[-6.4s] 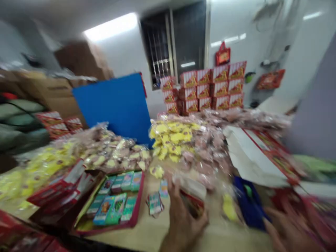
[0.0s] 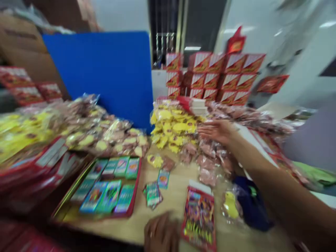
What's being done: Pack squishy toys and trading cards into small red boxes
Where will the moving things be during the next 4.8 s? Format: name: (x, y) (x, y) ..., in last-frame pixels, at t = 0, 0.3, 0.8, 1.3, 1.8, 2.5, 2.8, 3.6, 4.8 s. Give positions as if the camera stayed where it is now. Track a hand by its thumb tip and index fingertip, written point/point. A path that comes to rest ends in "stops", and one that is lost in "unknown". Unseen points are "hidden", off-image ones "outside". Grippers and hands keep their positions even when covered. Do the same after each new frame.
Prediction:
small red printed box: (200, 216) (200, 216) (200, 216) (200, 216) (200, 216) (200, 216) (200, 216) (200, 216) (220, 213)
small stack of green trading cards: (110, 196) (110, 196) (112, 194) (112, 190) outside (154, 224) (154, 221) hidden (153, 214)
teal trading card with dark border: hidden hidden hidden hidden (178, 200) (177, 190) (177, 186) hidden (187, 192)
left hand: (180, 231)/(178, 220) (150, 230)/(157, 220) (113, 204)/(119, 183) (111, 199)/(111, 183) (152, 233)/(151, 219) (148, 246)/(159, 224) (146, 236)/(156, 217) (174, 193)/(166, 196) (208, 204)/(203, 189)
right hand: (208, 124)/(203, 122) (219, 235)/(208, 222) (134, 203)/(129, 196) (121, 205)/(123, 188) (180, 191)/(178, 189) (178, 211)/(174, 204) (175, 197)/(172, 187) (189, 182)/(185, 190) (245, 212)/(233, 197)

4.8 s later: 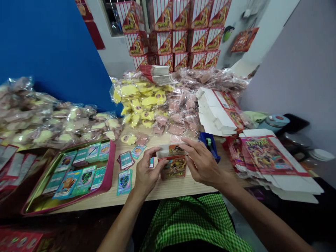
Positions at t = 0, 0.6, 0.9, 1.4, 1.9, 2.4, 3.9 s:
small red printed box: (172, 164) (174, 164) (175, 164) (174, 164) (174, 166) (175, 166) (190, 166)
left hand: (165, 160)/(160, 150) (164, 163)/(162, 156) (160, 159)/(158, 149) (167, 168)/(164, 155) (168, 175)/(175, 166) (168, 172)/(177, 165) (186, 174)/(190, 170)
right hand: (189, 157)/(179, 149) (192, 159)/(187, 151) (189, 157)/(184, 155) (189, 165)/(185, 163) (194, 172)/(185, 170) (197, 170)/(188, 175) (218, 171)/(213, 173)

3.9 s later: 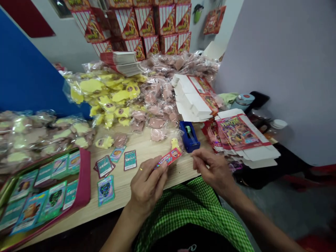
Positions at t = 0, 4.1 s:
left hand: (163, 169)/(166, 165) (163, 169)/(153, 158)
right hand: (195, 158)/(191, 161) (176, 153)/(170, 149)

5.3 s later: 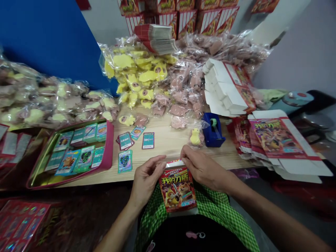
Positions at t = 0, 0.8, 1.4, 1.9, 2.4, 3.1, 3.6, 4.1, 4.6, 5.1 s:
small red printed box: (177, 188) (171, 173) (181, 143) (185, 143) (180, 143) (174, 160) (183, 163) (174, 165) (174, 165) (178, 160)
bagged yellow and pink squishy toy: (196, 137) (196, 137) (196, 137) (196, 137) (196, 137) (196, 137) (194, 134) (165, 135) (176, 150) (200, 142)
left hand: (166, 164)/(167, 158) (156, 166)/(161, 158) (172, 148)/(178, 144) (175, 153)/(181, 148) (176, 150)/(182, 143) (151, 152)/(150, 154) (176, 180)/(175, 160) (166, 134)/(166, 130) (176, 147)/(167, 139) (180, 170)/(175, 142)
right hand: (182, 159)/(184, 163) (206, 149)/(199, 144) (219, 142)/(223, 149) (188, 150)/(183, 129) (180, 148)/(186, 124) (206, 137)/(204, 130) (193, 141)/(188, 133) (173, 136)/(171, 124) (185, 141)/(182, 141) (213, 137)/(206, 136)

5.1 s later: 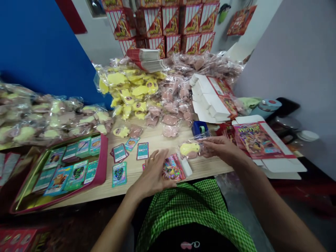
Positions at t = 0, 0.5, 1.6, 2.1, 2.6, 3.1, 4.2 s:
small red printed box: (172, 169) (175, 159) (170, 168) (170, 168) (170, 168) (170, 168) (167, 146)
green picture trading card: hidden hidden hidden hidden (118, 166) (138, 160) hidden
left hand: (174, 178)/(168, 151) (179, 173)/(162, 145) (125, 171)/(120, 164) (117, 164)/(117, 164) (114, 162)/(109, 157) (126, 159)/(120, 165) (179, 153)/(147, 137)
right hand: (200, 144)/(196, 143) (200, 145)/(193, 133) unknown

